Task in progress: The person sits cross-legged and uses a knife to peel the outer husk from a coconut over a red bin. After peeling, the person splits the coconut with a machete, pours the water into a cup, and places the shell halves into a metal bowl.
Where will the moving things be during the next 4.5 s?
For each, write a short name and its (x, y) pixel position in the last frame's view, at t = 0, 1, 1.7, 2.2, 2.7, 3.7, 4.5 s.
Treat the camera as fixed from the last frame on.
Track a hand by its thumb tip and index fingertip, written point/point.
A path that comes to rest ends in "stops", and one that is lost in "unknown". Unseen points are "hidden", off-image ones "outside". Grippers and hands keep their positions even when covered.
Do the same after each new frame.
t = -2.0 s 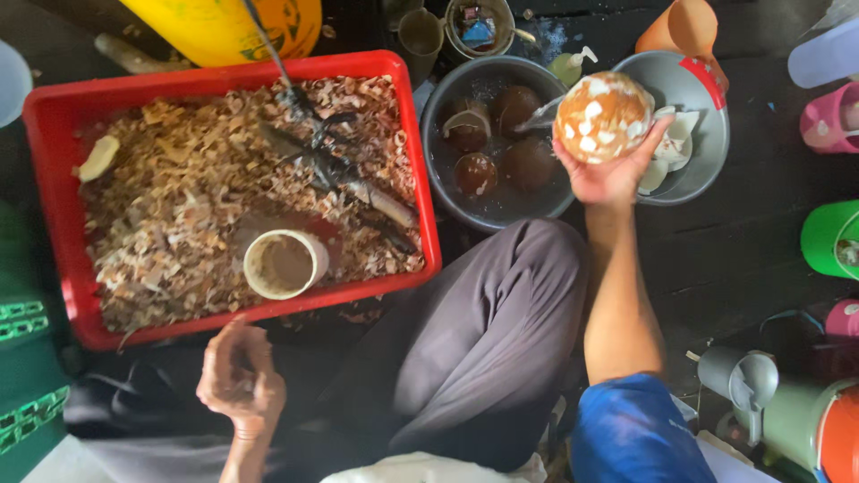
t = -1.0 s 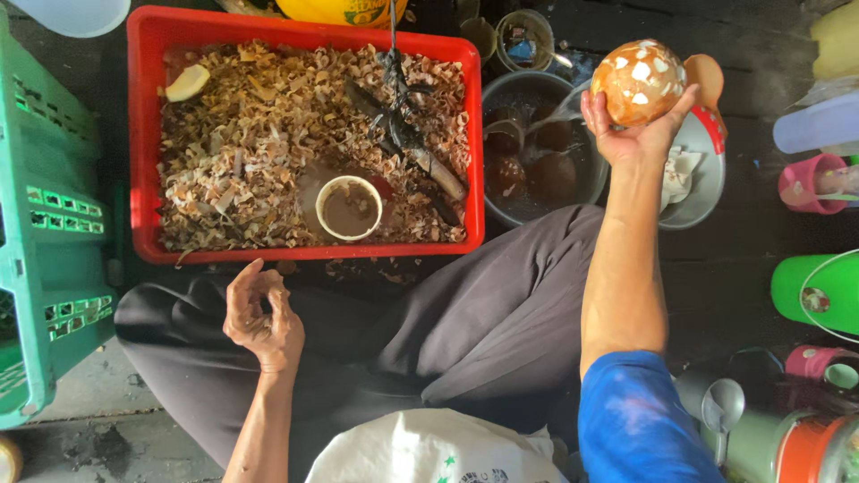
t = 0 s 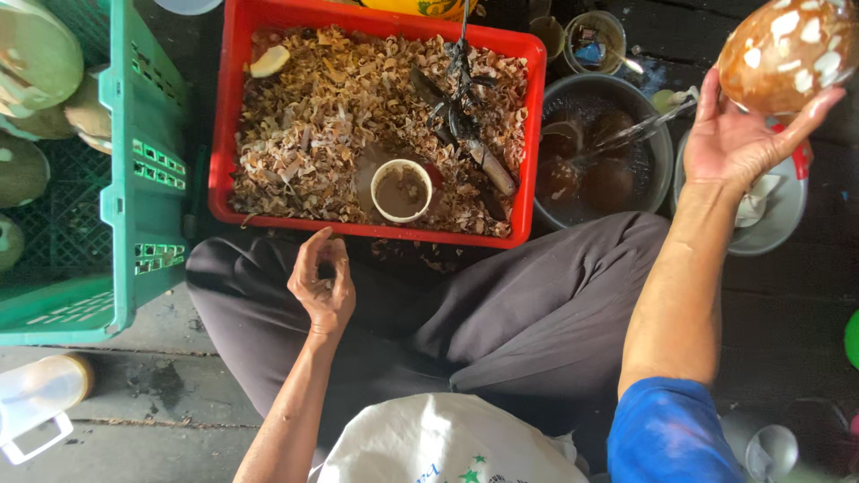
brown and white coconut: (787, 54) (729, 83) (602, 64) (396, 183) (393, 176) stops
small black-handled knife: (490, 201) (490, 201) (490, 201) (490, 201) (490, 201) (490, 201) (469, 158)
wooden-handled blade tool with black wrapping: (460, 127) (460, 127) (460, 127) (460, 127) (465, 128) (456, 41) (447, 55)
left hand: (339, 247)/(328, 231) (356, 229)/(352, 217) (354, 226)/(339, 209) (427, 211)/(357, 146) (414, 218)/(373, 130) (416, 220)/(370, 136) (416, 213)/(371, 136)
right hand: (830, 107)/(800, 58) (778, 98)/(737, 84) (571, 127)/(674, 58) (428, 231)/(425, 154) (479, 181)/(493, 147) (484, 68)/(479, 49) (494, 191)/(503, 152)

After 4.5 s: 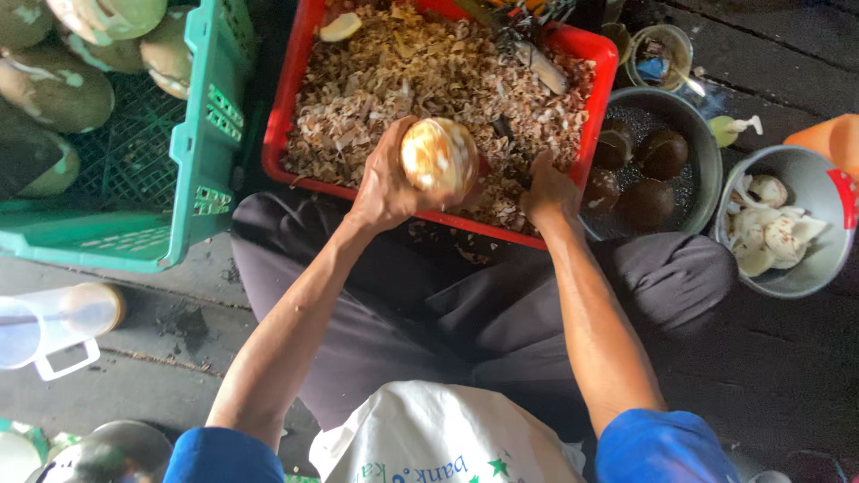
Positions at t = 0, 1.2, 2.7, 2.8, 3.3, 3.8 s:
small black-handled knife: (515, 154) (452, 108) (494, 121) (443, 140) (461, 139) (475, 138)
left hand: (456, 201)/(423, 118) (465, 196)/(431, 117) (455, 220)/(414, 104) (463, 209)/(430, 105) (467, 193)/(432, 116) (450, 218)/(429, 119)
right hand: (530, 193)/(545, 155) (445, 124)/(444, 128) (482, 157)/(475, 164) (458, 160)/(457, 158) (463, 151)/(458, 144) (476, 166)/(466, 162)

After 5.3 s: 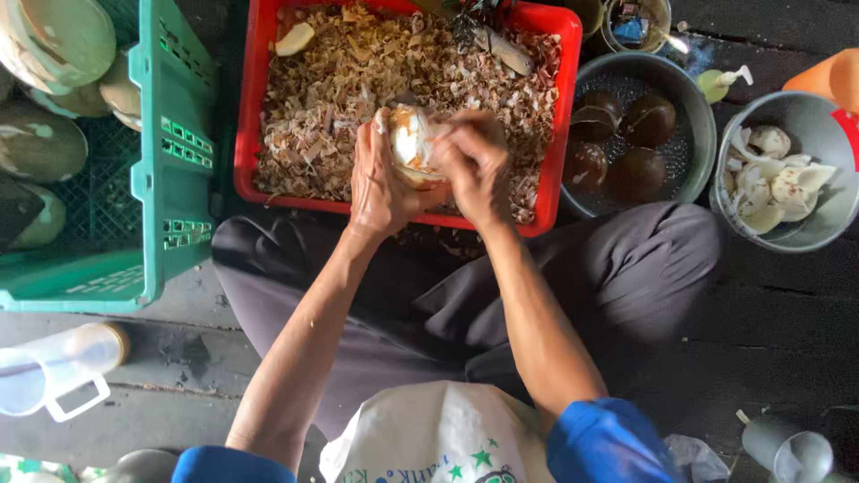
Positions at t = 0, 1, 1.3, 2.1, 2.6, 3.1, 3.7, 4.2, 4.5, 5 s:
brown and white coconut: (412, 145) (411, 150) (421, 146) (402, 153) (403, 148) (409, 148) (391, 161) (401, 153) stops
small black-handled knife: (424, 113) (454, 117) (462, 119) hidden hidden (442, 131) (435, 128) (423, 142) (423, 135) (424, 124)
left hand: (449, 188)/(390, 109) (445, 190)/(393, 113) (446, 196)/(394, 111) (436, 179)/(395, 118) (438, 180)/(393, 124) (441, 184)/(393, 128) (383, 203)/(378, 112) (424, 199)/(386, 113) (429, 192)/(390, 109) (433, 193)/(400, 118)
right hand: (449, 136)/(448, 139) (456, 138)/(451, 135) (463, 149)/(457, 154) (435, 133)/(434, 131) (453, 140)/(449, 134) (454, 155)/(453, 142) (452, 154)/(443, 168) (436, 158)/(434, 163) (405, 129)/(407, 132) (408, 139)/(408, 134)

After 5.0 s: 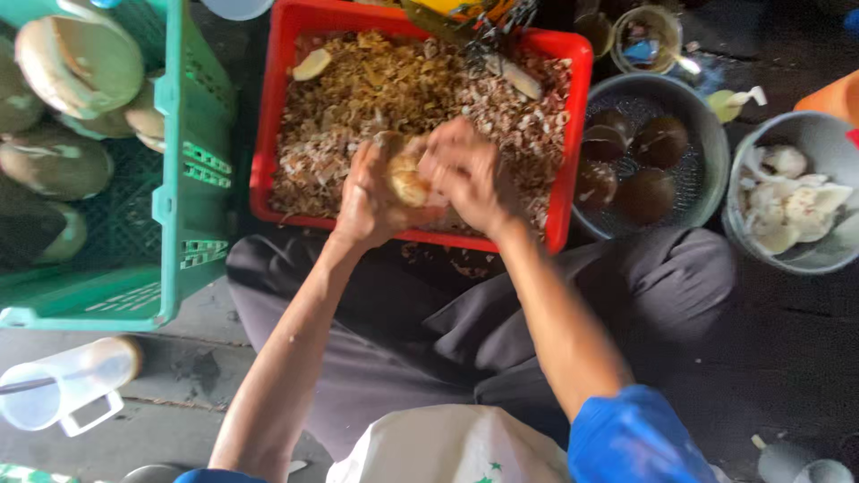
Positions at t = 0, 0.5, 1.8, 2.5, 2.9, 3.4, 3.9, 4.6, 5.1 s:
brown and white coconut: (411, 176) (418, 176) (424, 163) (421, 166) (425, 170) (421, 163) (415, 171) stops
small black-handled knife: (433, 144) (434, 134) (450, 131) (459, 136) (459, 139) (459, 143) (459, 146) (409, 127) (411, 146)
left hand: (442, 212)/(410, 138) (435, 214)/(410, 128) (446, 204)/(393, 130) (448, 205)/(393, 143) (458, 201)/(390, 140) (450, 206)/(385, 136) (451, 203)/(376, 139) (439, 200)/(394, 133) (440, 194)/(396, 138)
right hand: (418, 159)/(418, 155) (449, 147)/(438, 142) (453, 153)/(455, 148) (468, 157)/(459, 155) (480, 174)/(468, 173) (463, 158)/(456, 151) (472, 163)/(470, 152) (420, 142)/(423, 137) (428, 153)/(425, 144)

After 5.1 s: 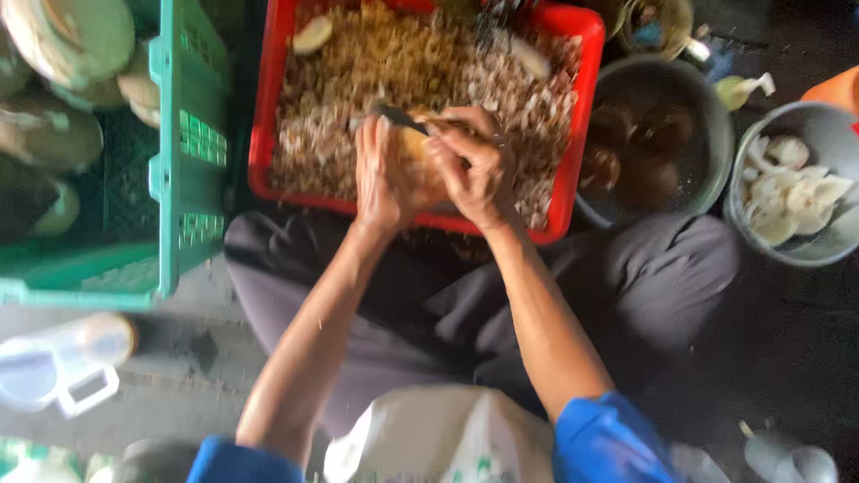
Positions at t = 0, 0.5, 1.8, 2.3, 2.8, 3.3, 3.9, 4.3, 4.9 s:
brown and white coconut: (419, 153) (421, 149) (401, 151) (412, 144) (423, 144) (419, 137) (414, 132) (416, 145) (423, 140)
small black-handled knife: (416, 126) (430, 118) (469, 105) (474, 95) (427, 97) (439, 99) (396, 144) (442, 110) (414, 102)
left hand: (443, 178)/(400, 118) (448, 176)/(393, 111) (617, 453)/(641, 450) (458, 183)/(387, 76) (445, 175)/(398, 98) (442, 175)/(393, 102) (442, 167)/(385, 106) (447, 181)/(403, 102) (449, 166)/(398, 93)
right hand: (433, 134)/(430, 125) (450, 144)/(447, 140) (483, 118)/(482, 108) (490, 109)/(484, 122) (437, 114)/(434, 106) (443, 129)/(442, 118) (417, 155)/(416, 142) (452, 136)/(447, 126) (420, 120)/(416, 113)

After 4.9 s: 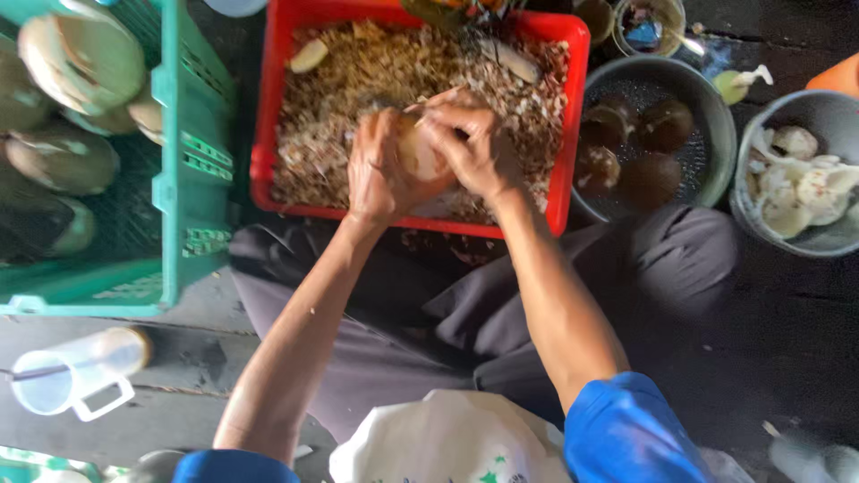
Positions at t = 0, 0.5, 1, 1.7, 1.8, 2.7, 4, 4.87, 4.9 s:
brown and white coconut: (421, 148) (418, 146) (416, 151) (429, 145) (425, 151) (424, 146) (426, 146) (453, 156) (453, 155)
small black-handled knife: (405, 110) (425, 116) (476, 119) (432, 106) (409, 110) (436, 119) hidden (503, 183) (503, 183)
left hand: (444, 170)/(391, 103) (445, 162)/(401, 112) (441, 194)/(381, 92) (440, 176)/(404, 117) (441, 172)/(408, 107) (434, 168)/(395, 111) (458, 173)/(396, 104) (469, 187)/(414, 115) (469, 185)/(414, 114)
right hand: (411, 126)/(407, 120) (432, 139)/(429, 132) (480, 125)/(471, 128) (443, 124)/(441, 121) (430, 129)/(429, 122) (436, 147)/(435, 142) (440, 127)/(441, 130) (515, 61)/(523, 48) (517, 63)/(528, 55)

